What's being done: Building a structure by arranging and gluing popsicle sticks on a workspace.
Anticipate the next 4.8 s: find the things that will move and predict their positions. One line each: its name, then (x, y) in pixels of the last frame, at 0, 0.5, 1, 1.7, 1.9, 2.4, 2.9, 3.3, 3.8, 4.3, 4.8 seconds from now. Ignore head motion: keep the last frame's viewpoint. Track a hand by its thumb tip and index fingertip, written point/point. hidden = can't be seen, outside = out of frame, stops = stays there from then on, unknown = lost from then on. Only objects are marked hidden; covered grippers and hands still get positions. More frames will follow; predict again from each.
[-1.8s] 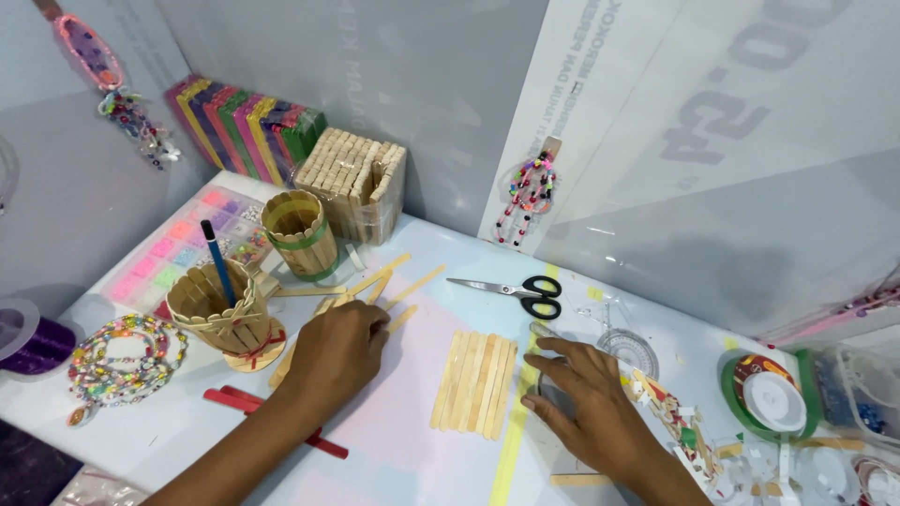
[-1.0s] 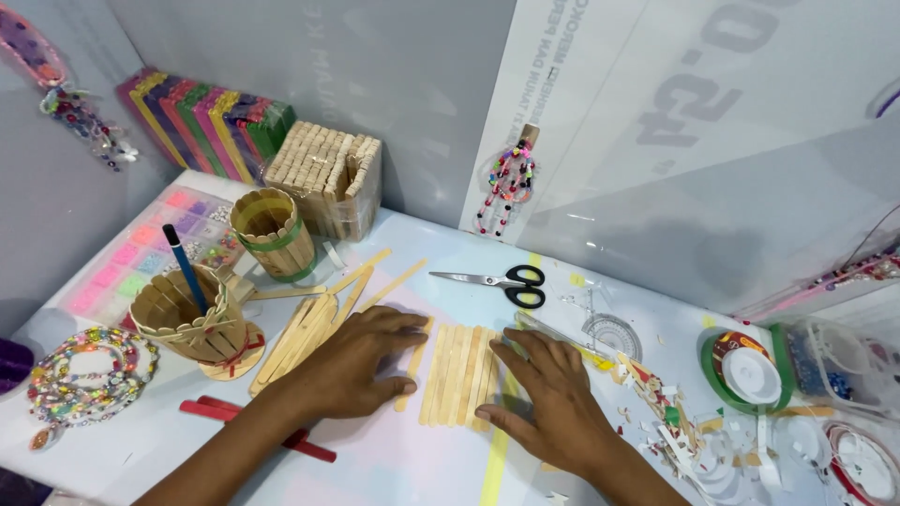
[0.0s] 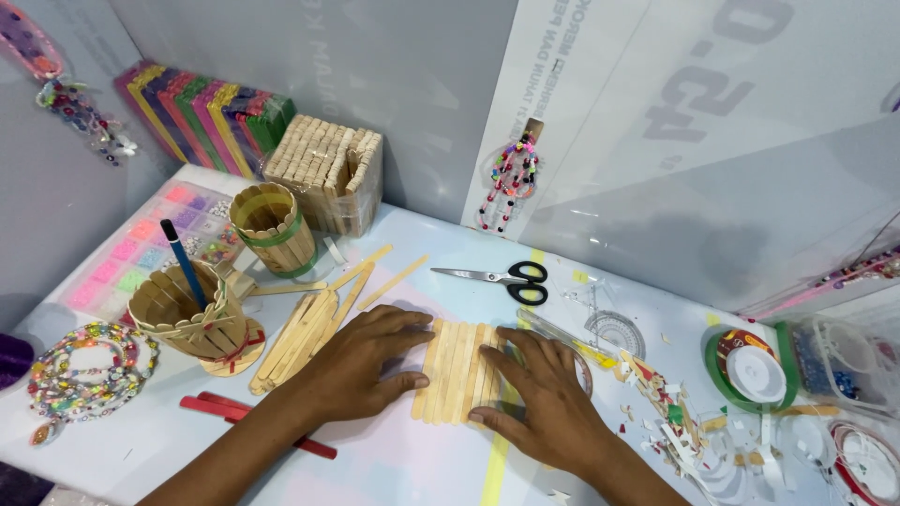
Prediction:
plain wooden popsicle stick: hidden hidden hidden hidden (344, 297) (461, 317) (507, 319) (493, 314) (495, 324) (566, 333) (663, 380)
left hand: (424, 382)/(433, 333) (434, 389)/(445, 355) (432, 388)/(442, 352) (346, 316)/(339, 301) (343, 307)/(337, 312) (455, 333)/(449, 337) (454, 361)/(453, 360) (482, 345)/(487, 346) (475, 366)/(483, 360) (420, 327)/(422, 322) (335, 331)/(321, 331)
right hand: (475, 414)/(484, 353) (486, 333)/(459, 320) (483, 306)/(444, 295) (505, 292)/(511, 294) (535, 317)/(537, 303) (490, 321)/(484, 309) (549, 265)/(527, 288) (523, 265)/(504, 289) (519, 269)/(504, 286) (612, 300)/(605, 298) (657, 330)/(648, 322)

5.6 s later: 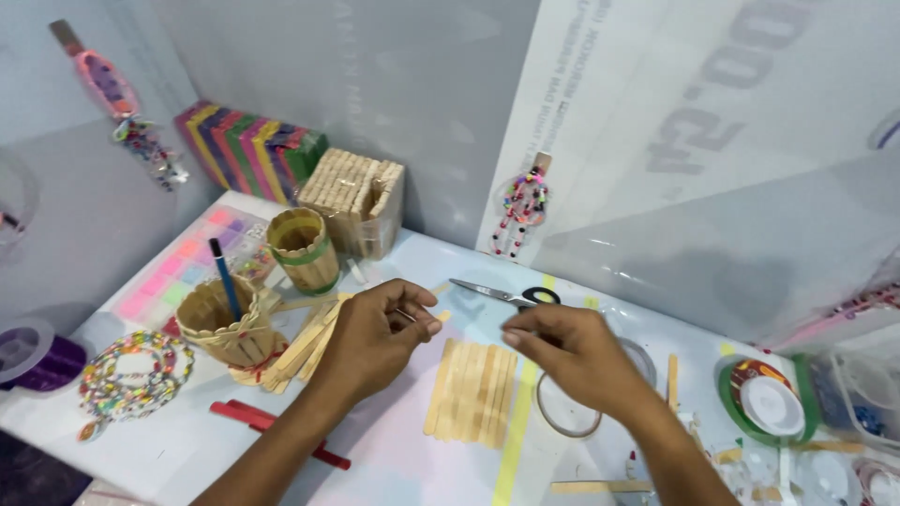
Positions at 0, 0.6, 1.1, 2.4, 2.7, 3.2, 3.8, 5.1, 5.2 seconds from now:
wooden popsicle stick with a dark knot: (418, 315) (455, 336) (456, 318) (417, 373) (416, 373) (420, 378) (427, 382) stops
left hand: (437, 323)/(434, 308) (440, 349)/(444, 311) (405, 340)/(419, 326) (394, 365)/(401, 351) (405, 385)/(415, 358) (412, 398)/(423, 367) (421, 403)/(433, 370) (434, 408)/(440, 367) (435, 410)/(442, 367)
right hand: (507, 336)/(503, 338) (482, 305)/(484, 325) (506, 289)/(505, 304) (425, 324)/(424, 327) (435, 319)/(433, 319) (476, 369)/(475, 356) (468, 432)/(481, 365) (482, 419)/(470, 383) (480, 421)/(467, 384)

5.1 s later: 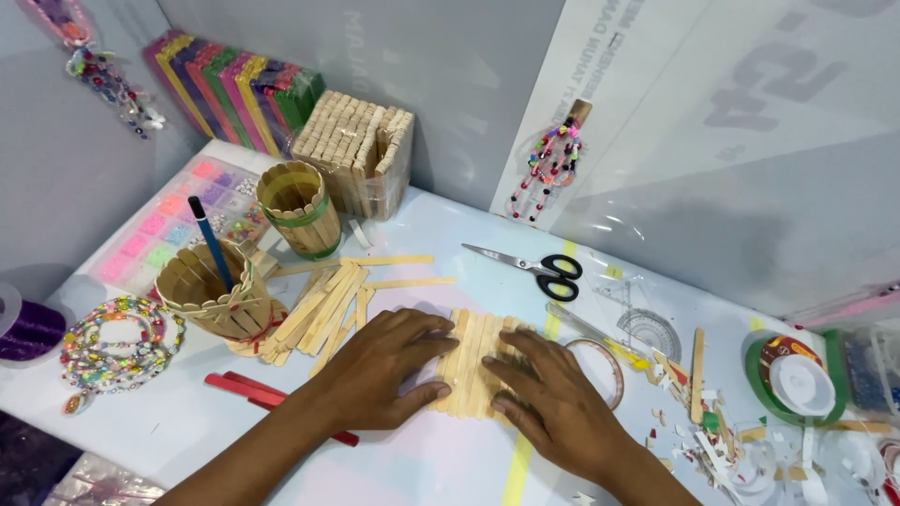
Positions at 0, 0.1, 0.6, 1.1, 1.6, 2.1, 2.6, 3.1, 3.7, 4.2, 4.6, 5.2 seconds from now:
pale wooden popsicle stick: (614, 469) (614, 469) (614, 469) (614, 469) (614, 469) (614, 469) (614, 469) (614, 469) (614, 469) (617, 481) (520, 350) (507, 310)
left hand: (448, 389)/(455, 345) (450, 392)/(457, 346) (441, 377)/(447, 352) (443, 383)/(445, 357) (440, 371)/(447, 350) (426, 346)/(439, 330) (440, 374)/(451, 360) (447, 385)/(451, 360) (441, 420)/(455, 347) (433, 379)/(441, 326) (428, 352)/(432, 323) (426, 350)/(430, 322)
right hand: (499, 402)/(487, 364) (497, 404)/(484, 365) (466, 343)/(443, 306) (443, 324)/(435, 265) (443, 326)/(436, 267) (443, 328)/(436, 267) (446, 325)/(437, 266) (448, 319)/(443, 259) (596, 424)/(600, 421) (616, 480)/(620, 479) (521, 338)/(508, 341) (507, 304)/(498, 306)

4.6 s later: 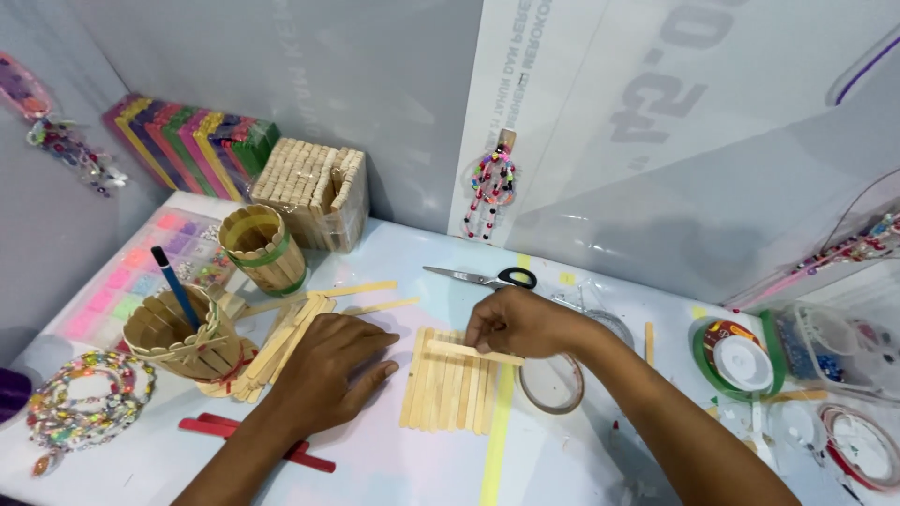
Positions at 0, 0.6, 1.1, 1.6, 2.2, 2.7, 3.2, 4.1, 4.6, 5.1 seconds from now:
pale wooden popsicle stick: (475, 353) (464, 319) (463, 314) (455, 318) (460, 321) (460, 325) (459, 326) (460, 328) (460, 329) (459, 311)
left hand: (395, 367)/(396, 339) (393, 365)/(395, 338) (392, 365)/(394, 339) (415, 316)/(422, 310) (418, 313)/(429, 314) (418, 317)/(429, 318) (422, 320)/(429, 321) (416, 322)/(430, 323) (416, 323)/(428, 324) (419, 289)/(425, 256)
right hand: (483, 344)/(471, 349) (468, 315)/(460, 318) (486, 305)/(478, 322) (471, 320)/(461, 317) (492, 325)/(488, 325) (496, 334)/(490, 329) (497, 334)/(490, 331) (497, 337)/(490, 332) (497, 337)/(491, 331) (494, 329)/(484, 329)

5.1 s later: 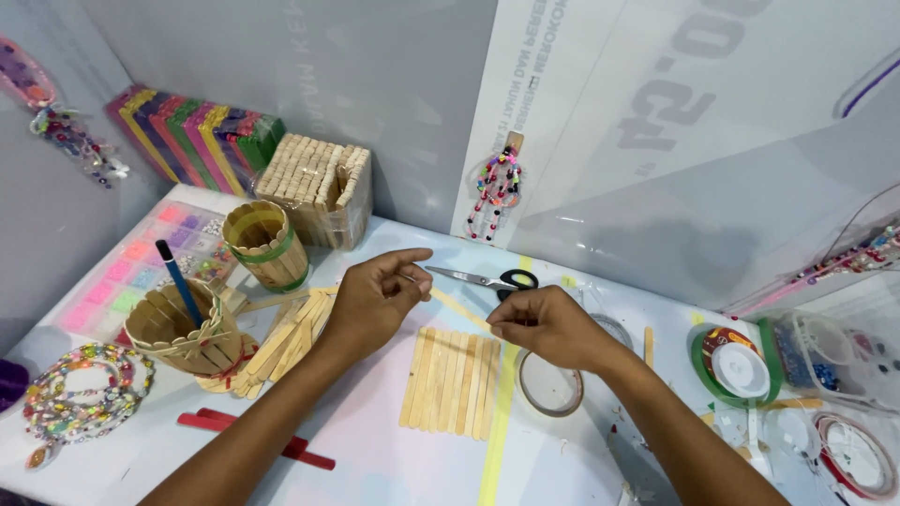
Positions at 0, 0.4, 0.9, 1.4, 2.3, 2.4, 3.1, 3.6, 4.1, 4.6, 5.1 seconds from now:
pale wooden popsicle stick: (463, 312) (457, 313) (450, 335) (389, 367) (390, 366) (391, 366) (395, 372) (400, 373) stops
left hand: (423, 288)/(430, 256) (448, 302)/(450, 306) (448, 313)/(454, 327) (398, 337)/(397, 335) (381, 355)/(394, 333) (384, 359)/(397, 336) (394, 368)/(404, 343) (396, 371)/(404, 347) stops
right hand: (497, 331)/(487, 330) (494, 348)/(483, 342) (474, 397)/(489, 414) (537, 407)/(530, 409) (628, 469)/(619, 472) (641, 477)/(633, 473) (640, 451)/(632, 448) (633, 456)/(626, 451) stops

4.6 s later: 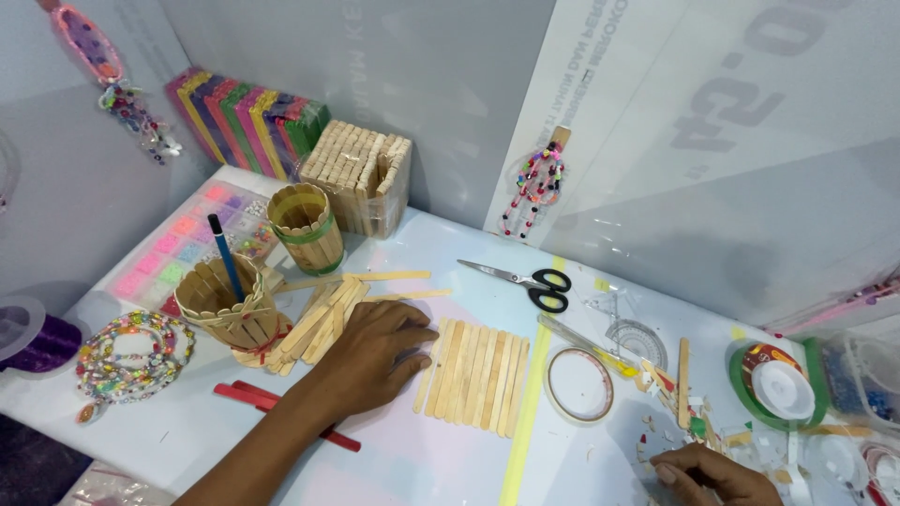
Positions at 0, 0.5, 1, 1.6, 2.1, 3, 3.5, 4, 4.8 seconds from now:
plain wooden popsicle stick: (408, 295) (408, 295) (408, 295) (408, 295) (409, 297) (493, 317) (482, 330) (482, 331) (504, 315)
left hand: (427, 362)/(436, 339) (428, 363)/(437, 338) (428, 363)/(438, 338) (415, 343)/(425, 316) (391, 298)/(382, 310) (470, 312)/(475, 313) (440, 312)/(450, 304) (441, 324)/(448, 311) (470, 286)/(467, 269)
right hand: (657, 467)/(649, 463) (656, 467)/(649, 465) (658, 467)/(650, 463) (644, 472)/(637, 462) (595, 433)/(592, 430) (534, 326)/(529, 317) (530, 345)/(524, 339) (530, 343)/(524, 339) (542, 339)/(547, 356)

